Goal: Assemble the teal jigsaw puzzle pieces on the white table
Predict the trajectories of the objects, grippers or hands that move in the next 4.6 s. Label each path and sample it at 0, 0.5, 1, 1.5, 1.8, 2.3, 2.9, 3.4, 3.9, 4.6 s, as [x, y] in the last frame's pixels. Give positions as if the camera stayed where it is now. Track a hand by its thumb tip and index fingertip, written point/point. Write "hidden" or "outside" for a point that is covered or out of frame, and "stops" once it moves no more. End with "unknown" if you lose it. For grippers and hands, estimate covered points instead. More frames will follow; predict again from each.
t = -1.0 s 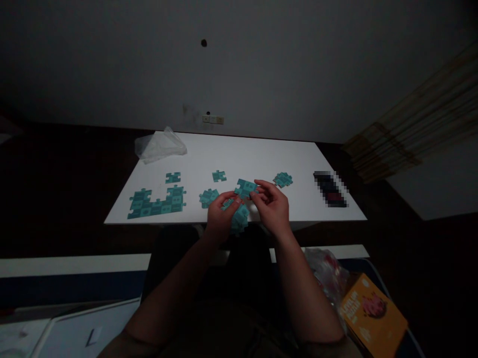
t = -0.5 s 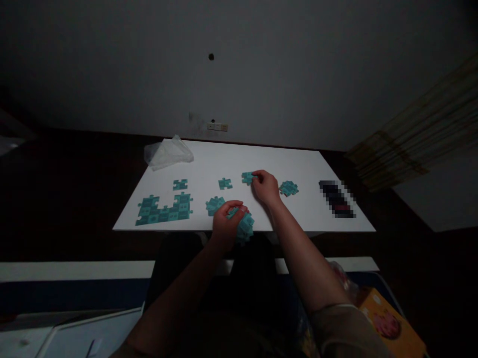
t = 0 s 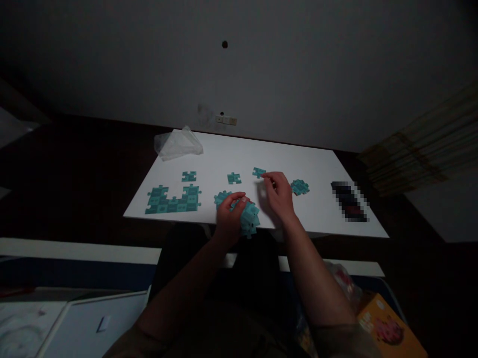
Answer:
stack of teal puzzle pieces: [249, 217] [248, 215] [250, 217] [248, 220] [248, 219] [249, 218] [256, 203] [240, 156] [244, 163] [242, 164]
teal puzzle piece: hidden hidden hidden [260, 204] [260, 203] [263, 200] [259, 171] stops
left hand: [251, 197]/[244, 196] [237, 194]/[243, 197] [254, 208]/[247, 197] [255, 210]/[245, 201] [255, 207]/[243, 199] [255, 205]/[246, 198] [262, 189]/[253, 183] [250, 135]/[241, 134] [246, 149]/[245, 149] [254, 156]/[246, 149]
right hand: [265, 180]/[259, 179] [248, 220]/[250, 203] [248, 218]/[257, 201] [252, 218]/[261, 201] [253, 218]/[261, 198] [259, 210]/[264, 198] [265, 169]/[260, 165] [266, 157]/[260, 159] [248, 154]/[248, 158] [254, 147]/[254, 143]

